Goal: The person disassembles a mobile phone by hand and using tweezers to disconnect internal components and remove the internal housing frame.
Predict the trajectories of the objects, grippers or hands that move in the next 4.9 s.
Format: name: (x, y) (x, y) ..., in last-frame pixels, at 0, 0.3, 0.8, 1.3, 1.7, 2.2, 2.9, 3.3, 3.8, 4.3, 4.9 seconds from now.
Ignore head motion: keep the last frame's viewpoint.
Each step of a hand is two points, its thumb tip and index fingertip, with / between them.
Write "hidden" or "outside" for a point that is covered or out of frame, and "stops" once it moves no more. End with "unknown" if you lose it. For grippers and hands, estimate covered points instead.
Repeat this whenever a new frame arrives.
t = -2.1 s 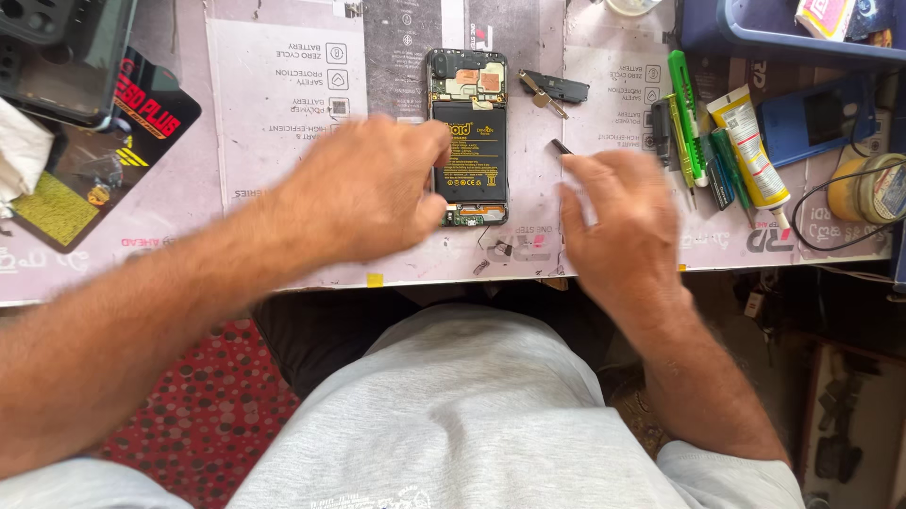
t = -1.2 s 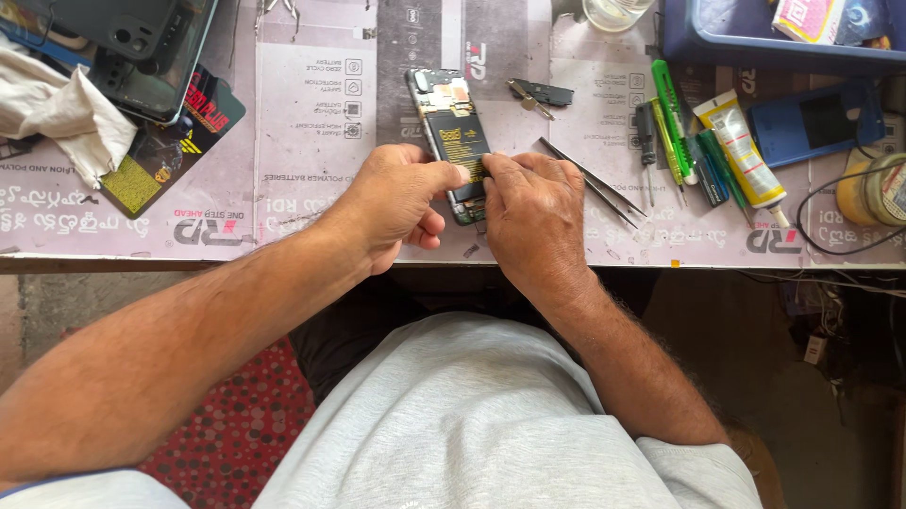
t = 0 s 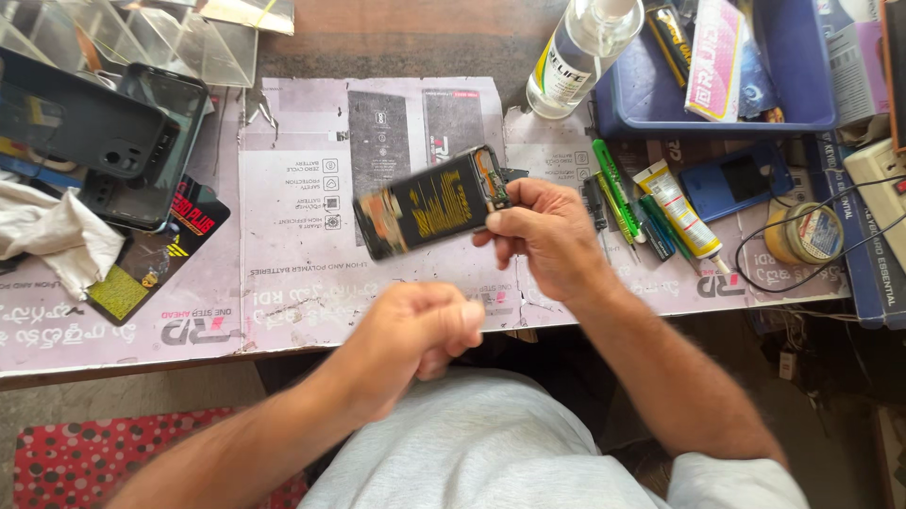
opened smartphone with exposed battery: (432, 204) (446, 249) (442, 237) (442, 238) (443, 240) (441, 243) (477, 359) (456, 276) (451, 248) stops
left hand: (485, 308)/(471, 336) (460, 212)/(432, 151) (460, 195)/(450, 190) (455, 201)/(455, 182) (454, 201)/(452, 168) (456, 205)/(447, 163) (493, 307)/(492, 286) (472, 229)/(464, 200) (460, 200)/(447, 166) stops
right hand: (495, 215)/(489, 212) (497, 238)/(487, 233) (485, 232)/(475, 222) (477, 217)/(476, 214) (481, 219)/(478, 215) (477, 220)/(475, 218) (516, 333)/(518, 341) (500, 263)/(488, 251) (487, 241)/(479, 226) stops

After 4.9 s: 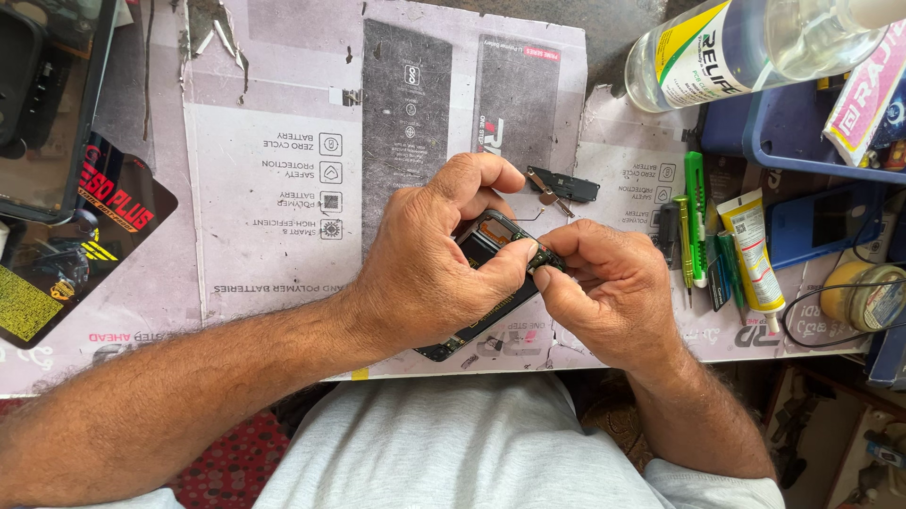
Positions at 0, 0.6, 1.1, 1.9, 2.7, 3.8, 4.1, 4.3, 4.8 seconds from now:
left hand: (523, 250)/(515, 184) (524, 267)/(520, 172) (523, 268)/(521, 162) (525, 273)/(519, 158) (521, 269)/(516, 160) (519, 274)/(519, 162) (522, 273)/(520, 165) (521, 272)/(520, 166) (532, 256)/(535, 148)

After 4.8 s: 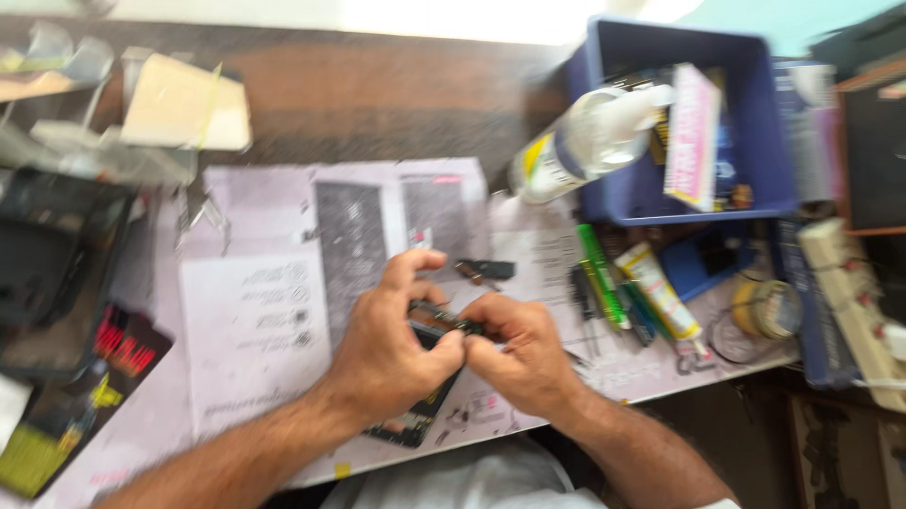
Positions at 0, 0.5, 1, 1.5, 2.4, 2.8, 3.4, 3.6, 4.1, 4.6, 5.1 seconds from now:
opened smartphone with exposed battery: (422, 373) (426, 375) (415, 366) (415, 362) (414, 366) (411, 366) (406, 354) (403, 355) (391, 355) stops
left hand: (454, 333)/(437, 255) (459, 332)/(443, 255) (436, 327)/(423, 253) (435, 326)/(422, 257) (423, 314)/(422, 265) (418, 315)/(419, 267) (426, 312)/(418, 272) (426, 315)/(423, 272) (415, 298)/(417, 271) (416, 309)/(423, 281) (406, 316)/(421, 271)
right hand: (469, 341)/(463, 334) (470, 339)/(463, 332) (465, 332)/(452, 316) (468, 329)/(460, 320) (467, 329)/(461, 320) (466, 329)/(457, 314) (476, 316)/(465, 308) (475, 318)/(461, 309) (456, 333)/(453, 309) (437, 290)/(428, 267) (438, 281)/(430, 270)

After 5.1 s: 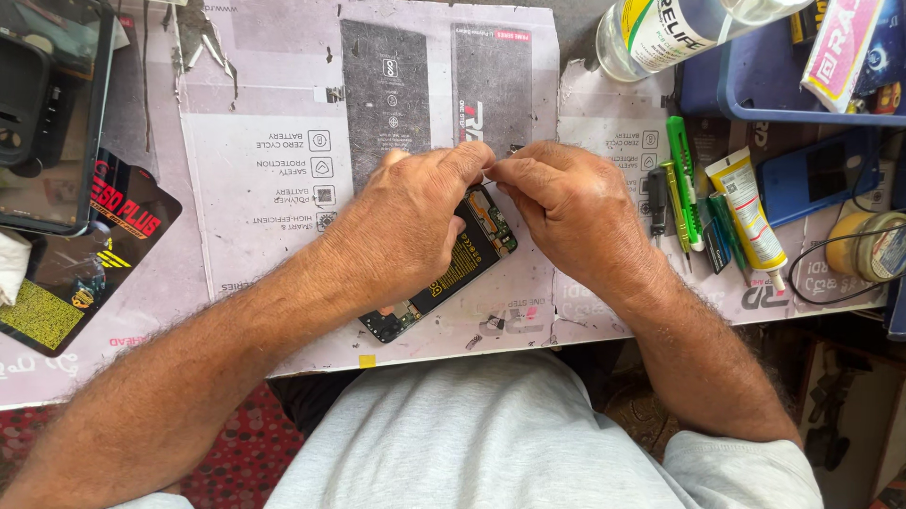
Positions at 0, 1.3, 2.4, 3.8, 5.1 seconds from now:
opened smartphone with exposed battery: (439, 264) (462, 274) (458, 282) (454, 328) (454, 328)
black plastic phone speaker cover: (555, 168) (555, 168) (555, 168) (546, 275) (546, 263)
left hand: (461, 218)/(486, 166) (446, 294)/(464, 206) (435, 265)/(461, 192) (510, 288)/(520, 272) (509, 201)/(529, 165)
right hand: (503, 183)/(496, 168) (615, 244)/(630, 223) (638, 220)/(648, 197) (561, 293)/(602, 292) (571, 257)/(569, 235)

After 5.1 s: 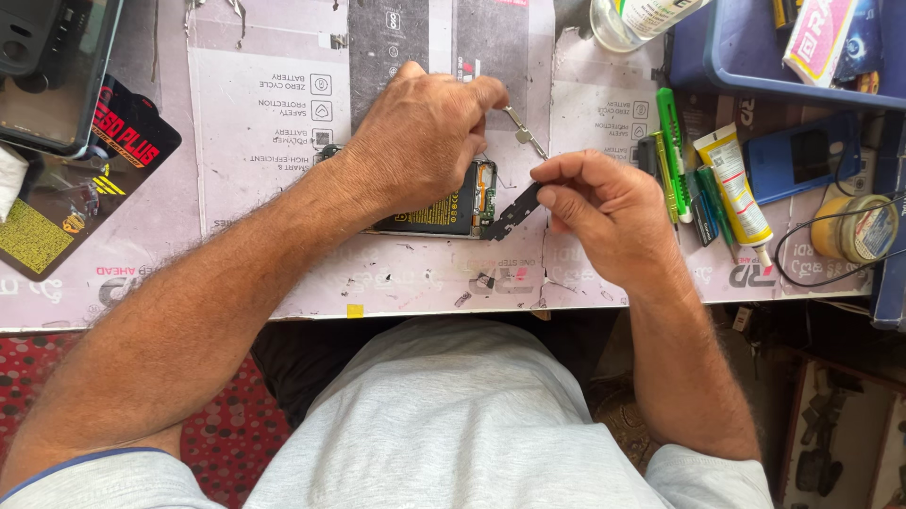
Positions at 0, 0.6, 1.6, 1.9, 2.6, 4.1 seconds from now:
opened smartphone with exposed battery: (411, 198) (411, 198) (417, 195) (412, 197) (411, 190) (425, 161)
black plastic phone speaker cover: (518, 209) (504, 208) (488, 207) (487, 209) (494, 218) (542, 257)
left hand: (480, 139)/(499, 104) (470, 124)/(490, 83) (429, 239)/(456, 161) (427, 245)/(453, 172) stops
right hand: (540, 195)/(538, 174) (522, 181)/(516, 169) (503, 189)/(497, 166) (500, 189)/(492, 166) (511, 199)/(500, 182) (518, 209)/(521, 191)

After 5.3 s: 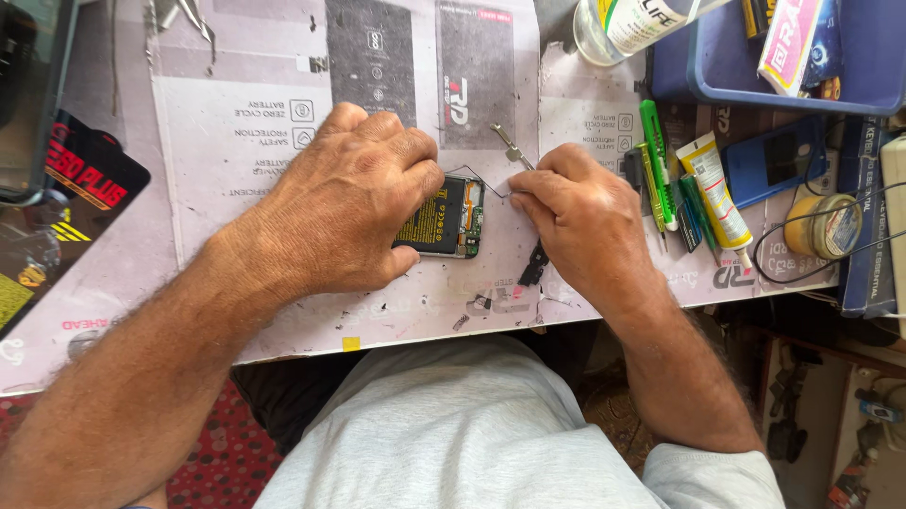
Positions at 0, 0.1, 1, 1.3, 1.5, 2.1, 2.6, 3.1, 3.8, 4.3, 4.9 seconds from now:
opened smartphone with exposed battery: (411, 212) (409, 211) (411, 206) (411, 209) (411, 208) (412, 211) (415, 212) (414, 215) (447, 194) (451, 198) (454, 194)
left hand: (408, 251)/(428, 179) (407, 250)/(428, 178) (426, 255)/(451, 157) (429, 255)/(458, 165) (427, 254)/(453, 168) (425, 253)/(456, 169) (422, 250)/(453, 174) (423, 253)/(449, 171) (486, 232)/(476, 139) (448, 166)/(470, 87) (455, 122)/(480, 123)
right hand: (513, 197)/(515, 183) (509, 195)/(512, 187) (502, 227)/(508, 218) (501, 221)/(504, 217) (499, 226)/(503, 220) (490, 230)/(497, 225) (472, 242)/(477, 232) (498, 206)/(492, 177) (509, 206)/(520, 126) (505, 174)/(513, 118) (508, 167)/(497, 111)

